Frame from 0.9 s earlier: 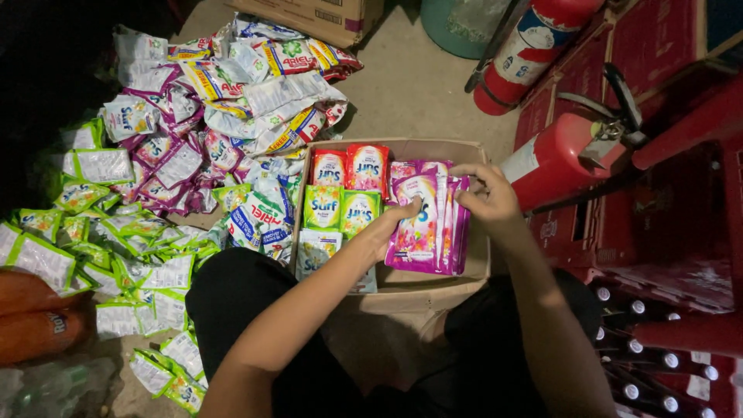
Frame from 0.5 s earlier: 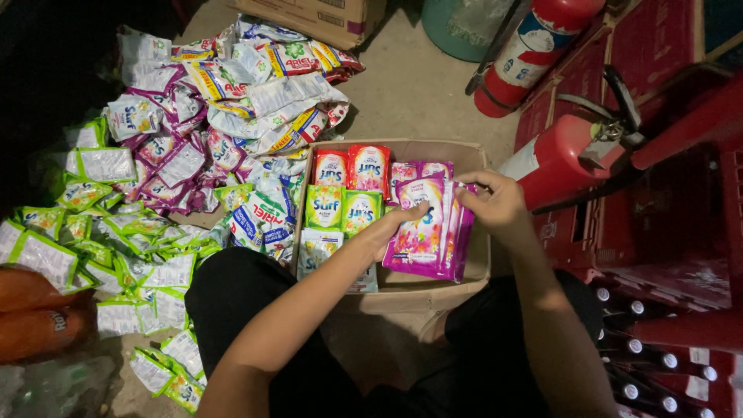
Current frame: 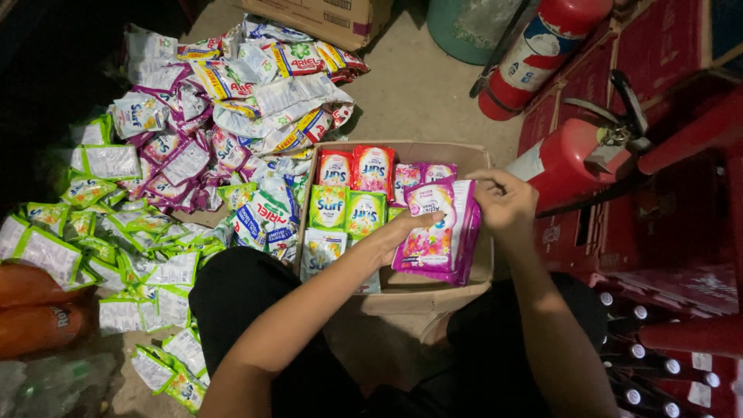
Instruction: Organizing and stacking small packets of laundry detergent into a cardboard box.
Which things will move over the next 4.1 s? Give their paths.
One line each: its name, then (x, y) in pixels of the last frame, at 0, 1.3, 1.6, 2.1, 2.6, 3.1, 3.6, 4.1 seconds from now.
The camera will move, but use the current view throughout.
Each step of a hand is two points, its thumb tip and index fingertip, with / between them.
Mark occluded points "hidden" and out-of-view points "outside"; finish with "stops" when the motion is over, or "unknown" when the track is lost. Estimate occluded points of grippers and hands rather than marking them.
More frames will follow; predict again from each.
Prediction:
stack of purple Surf detergent packets: (437, 230) (434, 225) (432, 222) (427, 216) (427, 214) (421, 270) (435, 210) (432, 198)
left hand: (439, 214)/(449, 215) (440, 211)/(442, 206) (438, 209)/(445, 205) (432, 204)/(436, 195) (419, 181)/(424, 183) (418, 236)/(429, 243) (426, 199)/(419, 192) (422, 200)/(424, 190)
right hand: (475, 186)/(470, 178) (442, 197)/(445, 176) (446, 192)/(449, 174) (448, 194)/(429, 200) (439, 195)/(428, 195) (430, 250)/(420, 261) (447, 203)/(436, 210) (442, 201)/(445, 202)

